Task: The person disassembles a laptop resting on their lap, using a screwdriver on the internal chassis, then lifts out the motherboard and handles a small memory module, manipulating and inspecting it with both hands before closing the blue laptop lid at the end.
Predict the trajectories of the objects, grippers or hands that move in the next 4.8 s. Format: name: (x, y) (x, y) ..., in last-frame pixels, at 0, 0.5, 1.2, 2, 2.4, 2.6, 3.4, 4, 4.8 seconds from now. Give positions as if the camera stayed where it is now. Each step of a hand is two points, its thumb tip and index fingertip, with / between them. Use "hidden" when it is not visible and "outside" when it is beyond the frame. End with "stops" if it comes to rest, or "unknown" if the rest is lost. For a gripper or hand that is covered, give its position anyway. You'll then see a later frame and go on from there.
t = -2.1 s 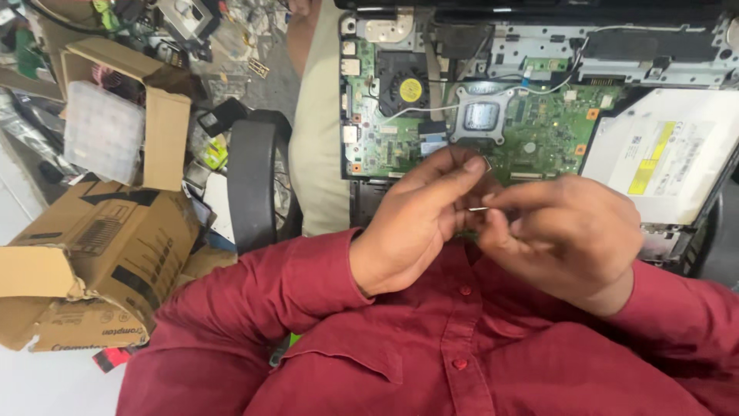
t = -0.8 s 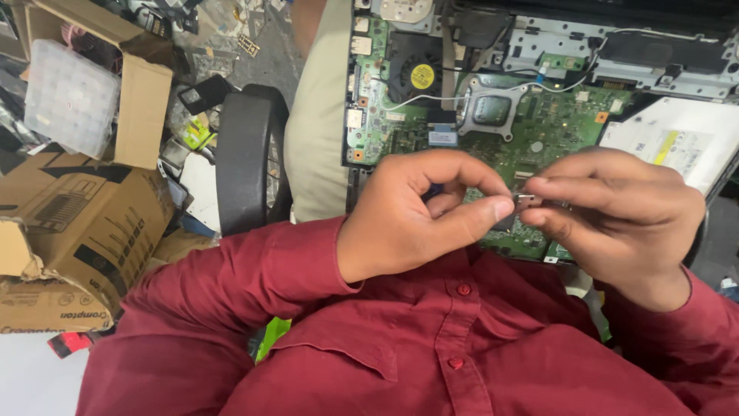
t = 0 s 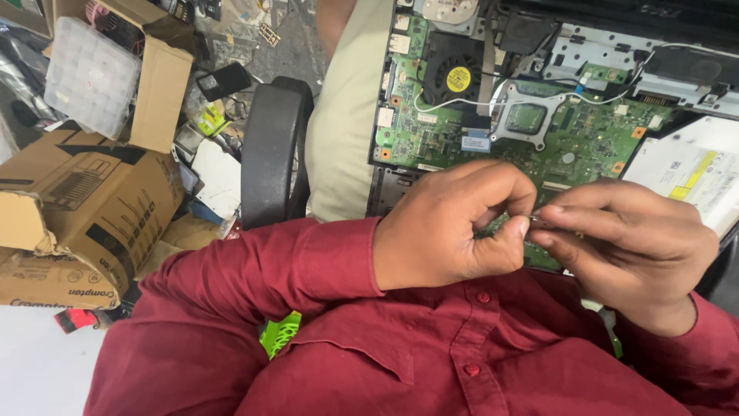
tiny green circuit board module: (532, 220) (524, 222) (539, 222) (538, 240) (530, 226) (532, 211) (540, 215) (538, 213) (526, 204)
small silver metal shell: (538, 221) (530, 224) (547, 223) (547, 242) (538, 227) (540, 210) (618, 198) (573, 215) (555, 214)
left hand: (524, 230)/(509, 215) (522, 227)/(504, 215) (533, 234)/(521, 211) (530, 250)/(529, 224) (525, 234)/(523, 212) (532, 219)/(523, 202) (495, 190)/(520, 200) (493, 192)/(518, 200) (511, 208)/(502, 208)
right hand: (540, 230)/(552, 205) (533, 232)/(545, 208) (547, 233)/(561, 207) (537, 252)/(565, 235) (537, 222)/(558, 217) (541, 212)/(559, 203) (639, 206)/(655, 195) (593, 219)/(600, 200) (579, 198)/(568, 192)

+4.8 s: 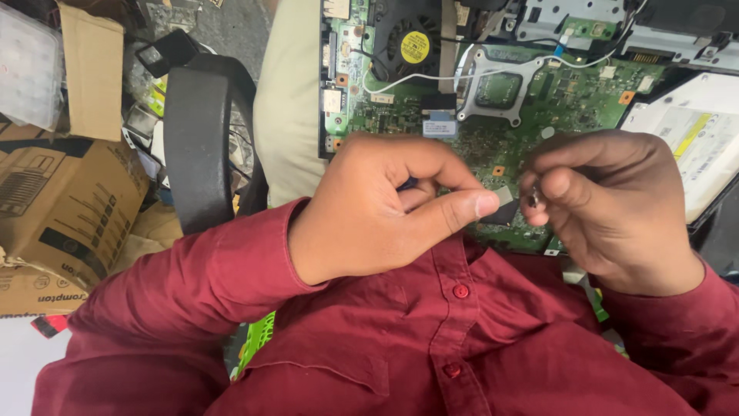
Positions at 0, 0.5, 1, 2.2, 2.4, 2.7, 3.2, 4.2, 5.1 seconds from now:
tiny green circuit board module: (501, 196) (494, 198) (495, 199) (497, 246) (497, 246) (495, 246) (497, 251) stops
small silver metal shell: (535, 196) (512, 186) (509, 191) hidden hidden hidden hidden hidden hidden
small blue plastic cap: (410, 183) (408, 184) (407, 186) (403, 214) (402, 219) (403, 220) (403, 223) (402, 223) hidden
left hand: (484, 203)/(474, 201) (481, 210)/(462, 214) (481, 213)/(462, 219) (483, 265)/(475, 259) (481, 270)/(474, 258) (478, 269)/(473, 259) (480, 275)/(472, 263) stops
right hand: (560, 177)/(547, 170) (537, 182)/(525, 161) (538, 186)/(527, 167) (514, 268)/(504, 233) (511, 269)/(516, 218) (502, 269)/(530, 233) (499, 272)/(526, 236) (513, 272)/(526, 254) (507, 263)/(525, 239)

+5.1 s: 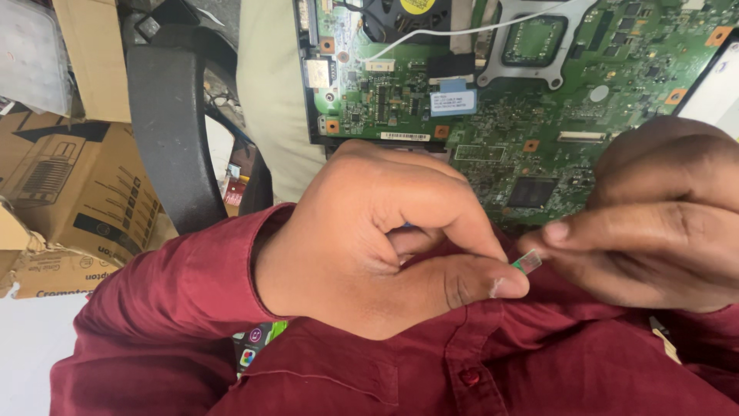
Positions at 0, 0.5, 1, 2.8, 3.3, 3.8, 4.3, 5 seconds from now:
tiny green circuit board module: (528, 262) (526, 263) (527, 263) outside outside outside outside hidden
blue Dell laptop: (566, 81) (566, 81) (566, 81) hidden hidden (610, 74) stops
left hand: (505, 287)/(491, 275) (506, 289)/(482, 281) (509, 289)/(487, 278) outside outside outside unknown

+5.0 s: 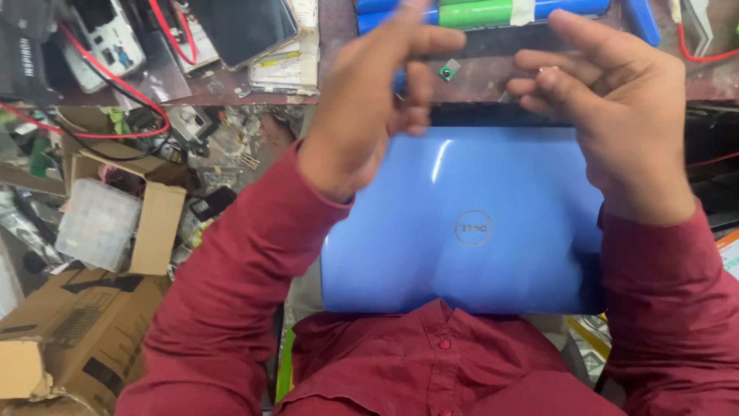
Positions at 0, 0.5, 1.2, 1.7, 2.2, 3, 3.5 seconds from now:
small silver metal shell: (547, 73) hidden hidden hidden hidden hidden (558, 51)
small blue plastic cap: (400, 82) (449, 95) (436, 61) (440, 27) outside hidden hidden
left hand: (420, 12)/(460, 52) (389, 9)/(486, 47) outside/(467, 4) outside (378, 18)/(450, 7) (318, 13)/(395, 6) (331, 127)/(317, 138)
right hand: (548, 71)/(551, 17) (484, 128)/(506, 78) (440, 65)/(452, 49) (429, 18)/outside unknown

